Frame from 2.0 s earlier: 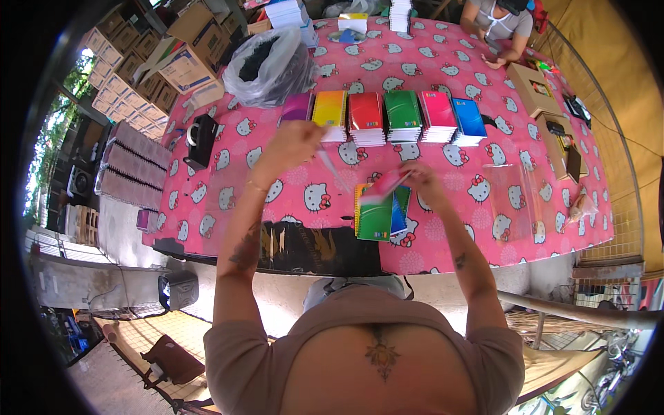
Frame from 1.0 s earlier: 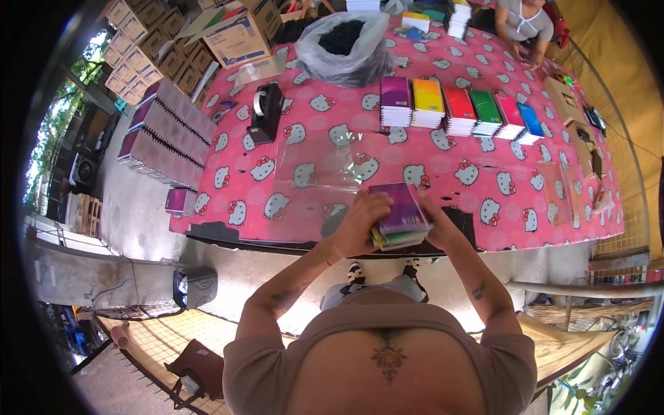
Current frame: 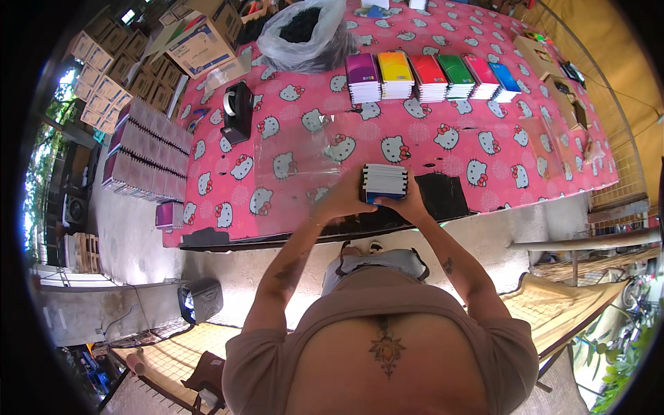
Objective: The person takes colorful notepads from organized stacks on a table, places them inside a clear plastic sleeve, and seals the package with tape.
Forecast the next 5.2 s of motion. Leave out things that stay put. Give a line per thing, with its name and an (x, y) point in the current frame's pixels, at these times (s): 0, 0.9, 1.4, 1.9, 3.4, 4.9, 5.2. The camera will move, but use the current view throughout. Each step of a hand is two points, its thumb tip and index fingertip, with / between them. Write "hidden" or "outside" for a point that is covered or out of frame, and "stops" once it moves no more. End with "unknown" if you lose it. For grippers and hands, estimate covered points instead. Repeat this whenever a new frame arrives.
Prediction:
bundle of colorful spiral notepads: (385, 184) (311, 188) (304, 169) (299, 168) (299, 168) (295, 160) (296, 160)
clear plastic sleeve: (299, 147) (299, 147) (302, 168) (297, 169) (294, 174) (293, 150) (289, 152)
left hand: (382, 203)/(372, 160) (301, 175)/(302, 184) (290, 157)/(280, 169) (272, 180)/(267, 170) (267, 173)/(272, 175) (303, 123)/(306, 117) (294, 135)/(296, 130)
right hand: (378, 201)/(393, 169) (330, 181)/(331, 178) (331, 163)/(340, 156) (346, 165)/(350, 152) (328, 173)/(335, 168) (292, 190)/(288, 169) (287, 191)/(285, 166)

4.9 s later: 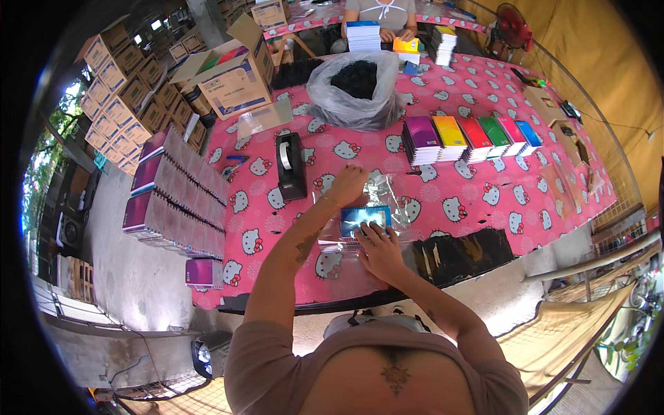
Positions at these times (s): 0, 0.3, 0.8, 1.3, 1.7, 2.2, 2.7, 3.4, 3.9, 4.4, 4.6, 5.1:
clear plastic sleeve: (361, 211) (363, 214) (366, 221) (364, 217) (364, 216) (365, 221) (367, 220) (367, 219) (369, 223) (367, 219) (361, 218) (353, 227)
left hand: (362, 183)/(364, 176) (363, 196)/(365, 191) (368, 230)/(370, 226) (366, 226)/(366, 225) (370, 232)/(369, 226) (324, 225)/(319, 218) (290, 185)/(292, 185) (366, 227)/(352, 230) (373, 238)/(372, 230) (305, 203)/(299, 195) (284, 181)/(280, 180) (283, 196)/(283, 193)
right hand: (362, 252)/(359, 231) (357, 253)/(358, 228) (355, 258)/(356, 234) (369, 254)/(370, 228) (375, 244)/(376, 224) (380, 243)/(377, 229) (384, 240)/(381, 229) (376, 243)/(373, 230) (363, 200)/(361, 194) (381, 217)/(374, 203) (379, 216)/(375, 205) (352, 226)/(346, 206)

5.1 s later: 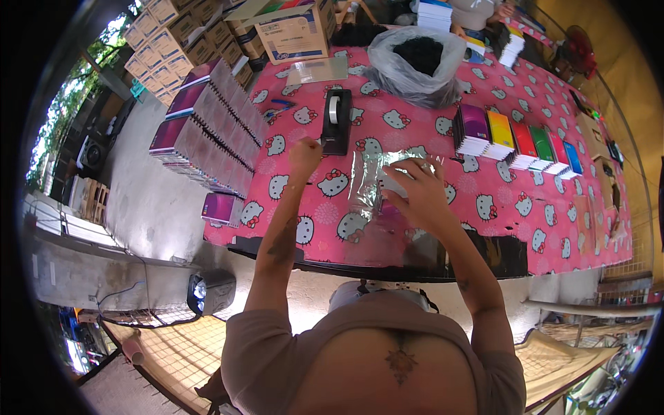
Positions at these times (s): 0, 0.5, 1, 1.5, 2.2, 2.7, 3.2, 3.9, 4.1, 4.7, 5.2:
bundle of colorful spiral notepads: (391, 199) (396, 195) (394, 197) (400, 196) (396, 196) (396, 196) (396, 196) (405, 197) (392, 207) (412, 205) (416, 212)
clear plastic sleeve: (391, 194) (396, 191) (396, 191) (400, 191) (397, 189) (397, 192) (397, 192) (410, 193) (396, 203) (412, 202) (416, 209)
left hand: (322, 149)/(323, 147) (375, 177)/(381, 172) (398, 172)/(405, 149) (390, 189)/(394, 168) (392, 181)/(389, 162) (332, 134)/(331, 134) (388, 168)/(382, 162) (410, 196)/(408, 159) (403, 200)/(396, 166) (329, 138)/(327, 139) (322, 141)/(322, 142)
right hand: (388, 194)/(388, 173) (402, 188)/(408, 164) (403, 210)/(398, 185) (406, 187)/(401, 170) (404, 182)/(411, 165) (409, 179)/(417, 169) (406, 178)/(413, 168) (427, 178)/(421, 173) (397, 212)/(388, 217) (426, 211)/(425, 184) (413, 213)/(419, 194)

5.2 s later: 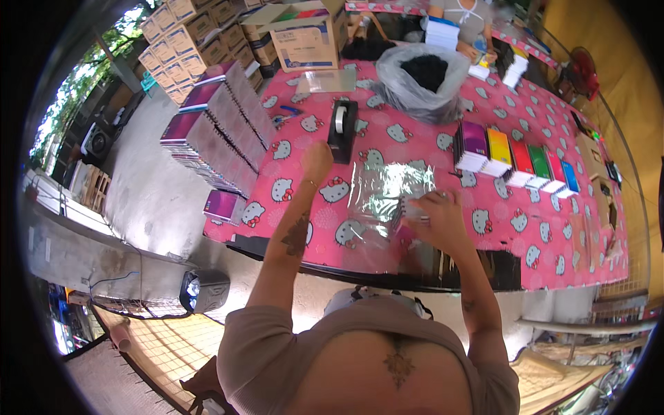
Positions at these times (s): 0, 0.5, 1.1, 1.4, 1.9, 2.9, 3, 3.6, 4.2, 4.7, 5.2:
bundle of colorful spiral notepads: (412, 220) (415, 220) (416, 219) (417, 220) (415, 218) (417, 223) (416, 223) (416, 218) (420, 219) (421, 216) (254, 216)
clear plastic sleeve: (412, 217) (415, 217) (418, 212) (418, 215) (416, 212) (417, 218) (416, 218) (416, 213) (420, 215) (421, 211) (254, 216)
left hand: (326, 149)/(326, 150) (327, 150)/(323, 149) (397, 196)/(405, 192) (422, 200)/(427, 198) (401, 192)/(399, 180) (410, 205)/(414, 194) (410, 204)/(413, 193) (330, 141)/(327, 143) (420, 198)/(412, 188) (396, 174)/(401, 175) (238, 217)/(240, 213)
right hand: (409, 221)/(416, 203) (404, 214)/(412, 199) (429, 209)/(442, 187) (415, 237)/(414, 215) (422, 197)/(426, 179) (423, 213)/(425, 195) (422, 211)/(426, 193) (423, 204)/(428, 193) (422, 202)/(428, 190) (447, 199)/(447, 192) (426, 221)/(425, 214)

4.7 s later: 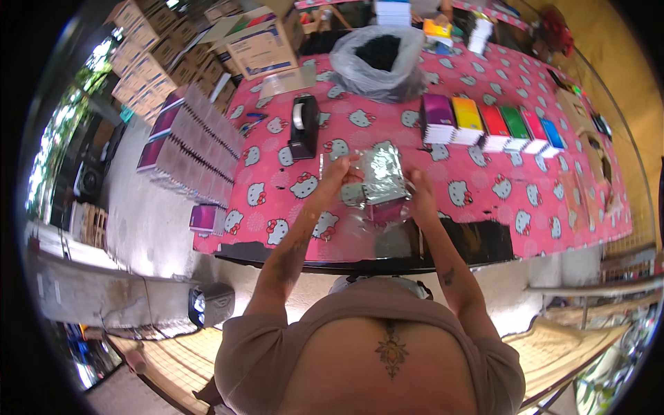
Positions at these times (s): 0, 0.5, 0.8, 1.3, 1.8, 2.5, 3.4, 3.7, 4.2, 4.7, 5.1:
bundle of colorful spiral notepads: (385, 199) (226, 228) (195, 219) stops
clear plastic sleeve: (385, 194) (226, 228) (195, 219) stops
bundle of colorful spiral notepads: hidden hidden hidden hidden hidden (501, 206) (507, 202) (505, 198) (496, 201) (501, 202) (488, 201)
clear plastic sleeve: hidden (351, 196) (353, 200) (359, 192) stops
left hand: (351, 162)/(360, 161) (211, 234)/(213, 230) (182, 224)/(192, 231) (245, 171)/(231, 172) (542, 153)/(546, 135) (511, 184)/(503, 183) (465, 124)/(467, 112) (494, 195)/(504, 181) (480, 144)/(481, 128) (501, 222)/(513, 209) (416, 113)/(391, 120)
right hand: (412, 177)/(411, 169) (396, 203)/(394, 195) (395, 204)/(392, 197) (390, 201)/(388, 185) (555, 154)/(555, 140) (519, 148)/(523, 132) (496, 138)/(491, 125) (514, 212)/(511, 202) (511, 142)/(510, 127) (520, 213)/(521, 205) (515, 206)/(517, 198)

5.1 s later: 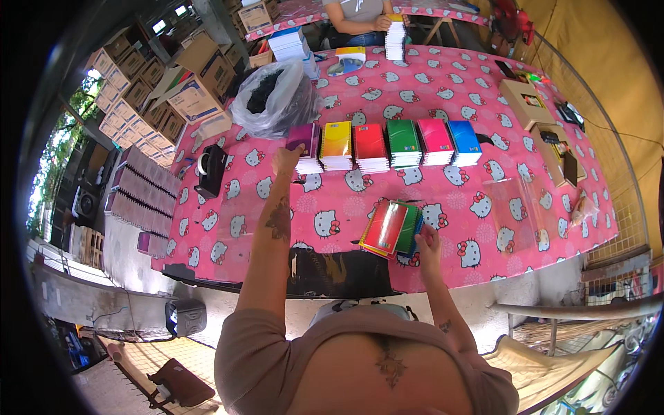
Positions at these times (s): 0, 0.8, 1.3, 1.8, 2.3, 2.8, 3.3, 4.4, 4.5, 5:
bundle of colorful spiral notepads: (392, 228) (402, 230) (384, 229) (322, 250) (329, 247) (330, 251) (254, 252) (250, 228) (258, 232) (270, 235)
clear plastic sleeve: (247, 228) (247, 228) (247, 228) (247, 228) (247, 228) (247, 228) (247, 228) (248, 244) (252, 245) (254, 236)
left hand: (305, 146)/(287, 154) (389, 227)/(406, 212) (365, 238)/(367, 224) (312, 267)/(309, 236) (321, 270)/(315, 235) (320, 282)/(309, 230) (230, 245)/(236, 240) (222, 218)/(234, 220) (233, 220)/(245, 225) (250, 224)/(253, 231)
right hand: (416, 236)/(425, 225) (425, 227)/(427, 224) (382, 220)/(387, 211) (308, 275)/(331, 233) (308, 266)/(332, 236) (311, 263)/(327, 239) (291, 221)/(290, 208) (261, 281)/(264, 275) (264, 285)/(268, 279) (267, 293)/(268, 286)

